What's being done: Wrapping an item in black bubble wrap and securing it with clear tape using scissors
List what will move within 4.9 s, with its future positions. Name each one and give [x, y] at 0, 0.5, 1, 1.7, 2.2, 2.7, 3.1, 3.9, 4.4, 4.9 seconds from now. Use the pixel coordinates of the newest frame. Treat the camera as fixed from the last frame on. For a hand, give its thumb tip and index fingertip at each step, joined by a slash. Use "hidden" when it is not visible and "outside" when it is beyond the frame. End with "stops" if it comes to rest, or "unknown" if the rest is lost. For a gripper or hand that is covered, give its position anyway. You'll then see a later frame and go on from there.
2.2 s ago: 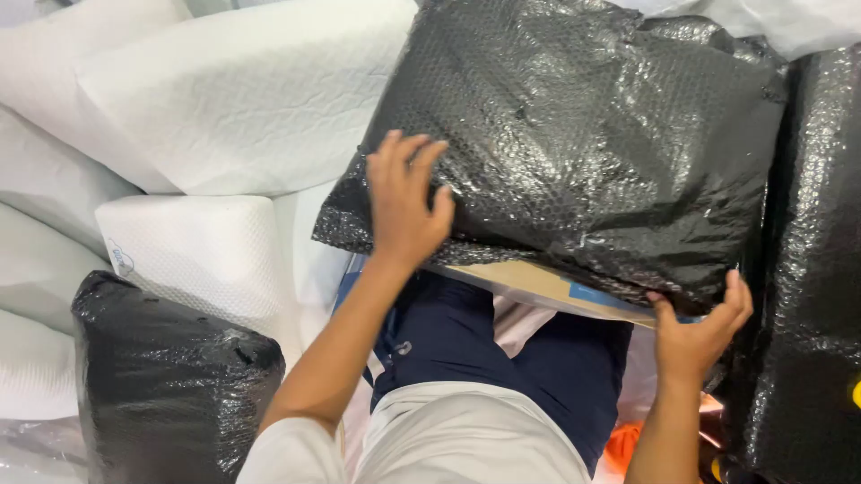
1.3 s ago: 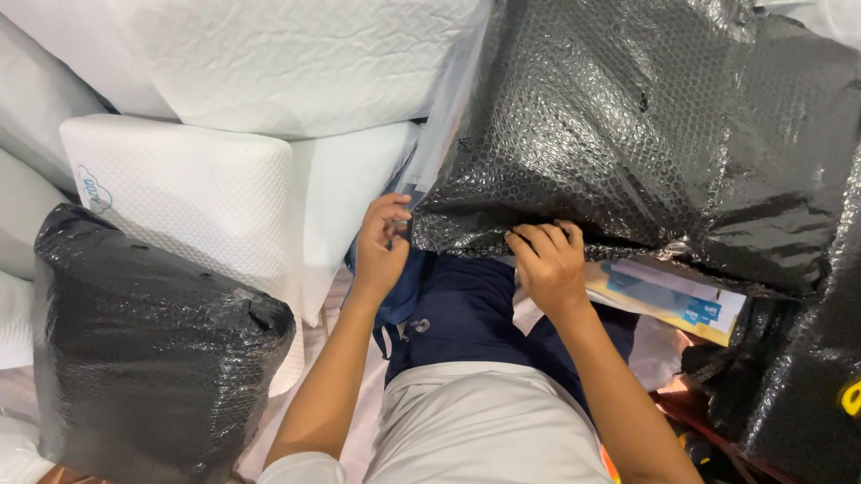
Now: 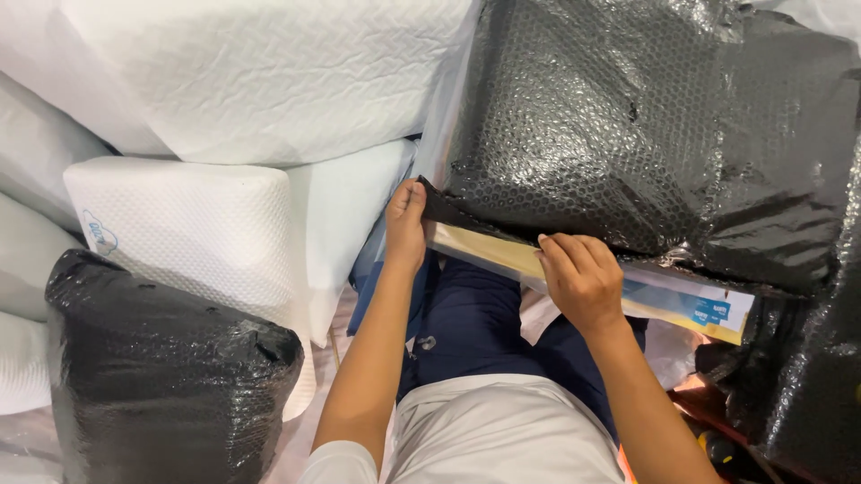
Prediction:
black bubble-wrapped package: [646, 141] [607, 122] [640, 132] stops
yellow-handled scissors: outside outside outside outside outside outside outside [838, 422] [844, 418] outside
left hand: [415, 183]/[430, 189] [425, 171]/[429, 183] [643, 215]/[636, 191] outside outside outside [847, 382]/[847, 380] [858, 353]/[857, 354] outside outside
right hand: [539, 248]/[541, 241] [615, 278]/[614, 270] outside outside outside outside outside [821, 443]/[830, 433] [828, 435]/[835, 424] [847, 427]/[853, 416]

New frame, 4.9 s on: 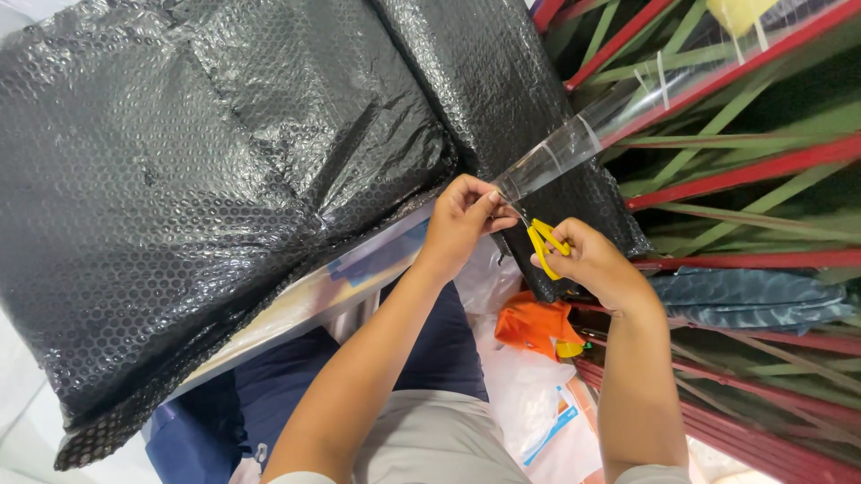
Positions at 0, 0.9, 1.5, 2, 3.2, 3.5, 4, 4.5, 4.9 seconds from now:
yellow-handled scissors: [540, 238] [538, 230] [524, 231] [554, 176] [397, 338] stops
roll of clear tape: [743, 13] [757, 3] outside hidden hidden hidden hidden hidden hidden
small piece of clear tape: hidden hidden [473, 225] [360, 269] outside outside outside [103, 441] [116, 387]
left hand: [496, 194]/[496, 194] [500, 198]/[499, 198] [464, 220]/[462, 219] [354, 259]/[351, 263] outside/[165, 462] [169, 483]/[173, 446] outside/[156, 454] outside [73, 433]/[54, 440]
right hand: [544, 259]/[546, 244] [541, 248]/[545, 242] [529, 255]/[549, 232] [561, 186]/[571, 173] outside outside outside [135, 454]/[109, 453] [141, 391]/[119, 395]

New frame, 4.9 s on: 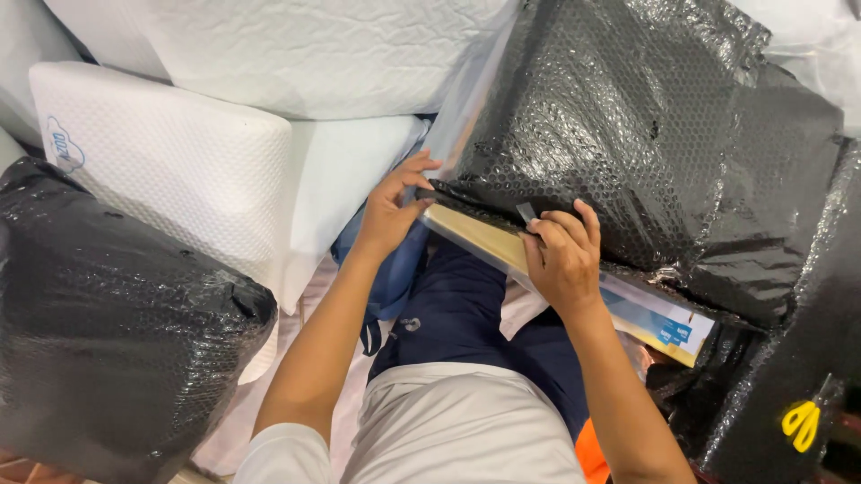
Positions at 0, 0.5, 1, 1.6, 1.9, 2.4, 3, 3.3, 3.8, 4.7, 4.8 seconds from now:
black bubble-wrapped package: [639, 155] [646, 152] [645, 143] [654, 142] [652, 145] [647, 128] [650, 125] [651, 126] [651, 128] [657, 135] [664, 133]
small piece of clear tape: [527, 212] [544, 189] [545, 174] [461, 127] [458, 128] [464, 111] [468, 123] [472, 125] [477, 129] hidden hidden
left hand: [438, 195]/[434, 188] [445, 153]/[448, 154] [463, 142]/[461, 142] [474, 147]/[464, 139] [461, 144]/[453, 133] [476, 140]/[474, 131] [480, 141]/[478, 131] stops
right hand: [523, 228]/[534, 221] [522, 214]/[552, 199] [523, 194]/[555, 170] [469, 129]/[467, 97] [471, 124]/[471, 90] [475, 105]/[477, 85] [470, 121]/[473, 114] [476, 121]/[478, 114] [488, 118]/[486, 118] [498, 110]/[509, 106] [496, 110]/[507, 102]

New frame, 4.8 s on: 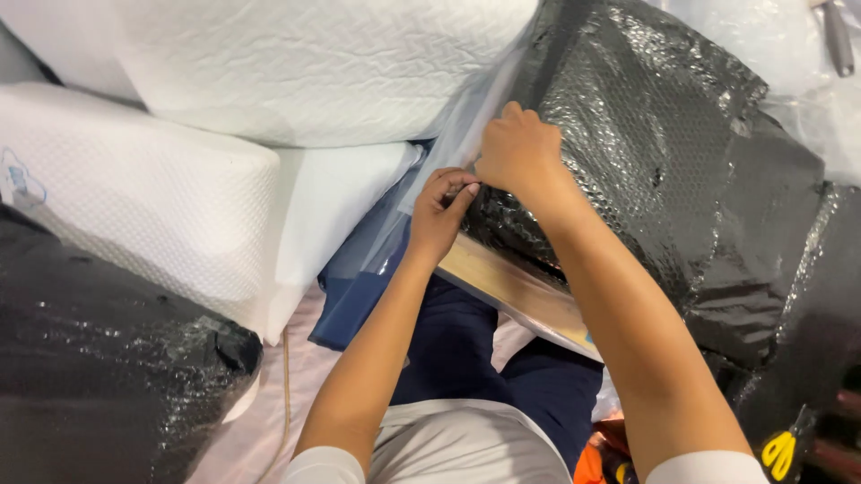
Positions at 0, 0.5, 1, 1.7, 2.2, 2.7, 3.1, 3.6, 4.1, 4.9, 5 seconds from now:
black bubble-wrapped package: [652, 175] [678, 185] [700, 209] [697, 239] [652, 273] [622, 278] [613, 314] [614, 292] [602, 273] [572, 223] [577, 243]
left hand: [477, 188]/[478, 179] [467, 186]/[472, 178] [496, 215]/[490, 178] [487, 198]/[468, 166] [483, 233]/[431, 207] [539, 244]/[488, 192] [551, 243]/[505, 178] [602, 200]/[590, 138] [466, 321]/[442, 321] [451, 241]/[392, 223] [448, 232]/[391, 205]
right hand: [492, 156]/[503, 146] [483, 148]/[484, 127] [724, 248]/[747, 236] [715, 371]/[743, 373] [721, 383]/[728, 376] [709, 329]/[710, 327] [666, 414]/[661, 405] [683, 318]/[700, 308] [760, 270]/[797, 256] [717, 202]/[729, 199] [715, 236]/[731, 232]

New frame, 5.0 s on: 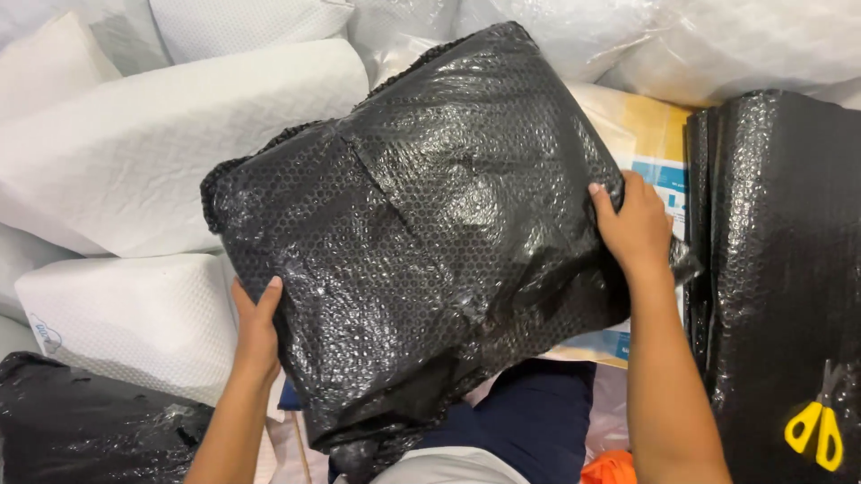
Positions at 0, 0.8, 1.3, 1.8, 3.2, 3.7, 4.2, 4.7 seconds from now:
black bubble-wrapped package: [430, 242] [482, 242] [501, 248] [495, 242] [501, 235] [509, 227] [568, 223] [568, 223]
yellow-handled scissors: [818, 421] [818, 421] [818, 421] [818, 421] [818, 421] [818, 421] [806, 406] [839, 462]
left hand: [279, 271]/[244, 263] [396, 250]/[377, 201] [356, 252]/[330, 214] [302, 316]/[276, 287] [446, 337]/[462, 326] [486, 372]/[493, 342] [692, 374]/[709, 361] outside
right hand: [595, 187]/[623, 176] [534, 327]/[565, 294] [537, 312]/[567, 280] [531, 328]/[548, 302] [503, 351]/[502, 334] [701, 423]/[703, 413] [797, 429]/[830, 443] [830, 475]/outside

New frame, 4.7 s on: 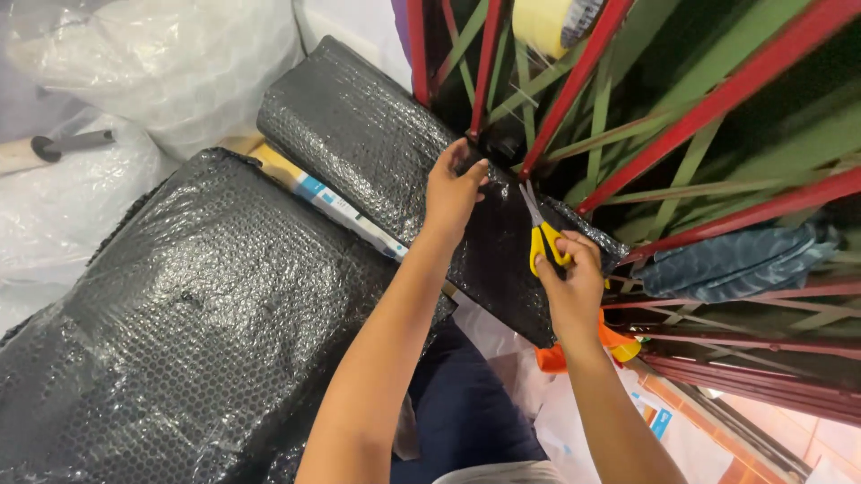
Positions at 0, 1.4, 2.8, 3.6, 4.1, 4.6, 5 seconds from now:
yellow-handled scissors: [543, 237] [538, 284] [534, 332] [522, 317] [524, 312] stops
left hand: [486, 162]/[467, 143] [483, 284]/[475, 262] [459, 296]/[454, 293] stops
right hand: [539, 258]/[557, 246] [498, 280]/[542, 264] [534, 367]/[537, 350] [526, 348]/[532, 331] [525, 339]/[533, 326] [521, 324]/[533, 323] [521, 322]/[531, 318]

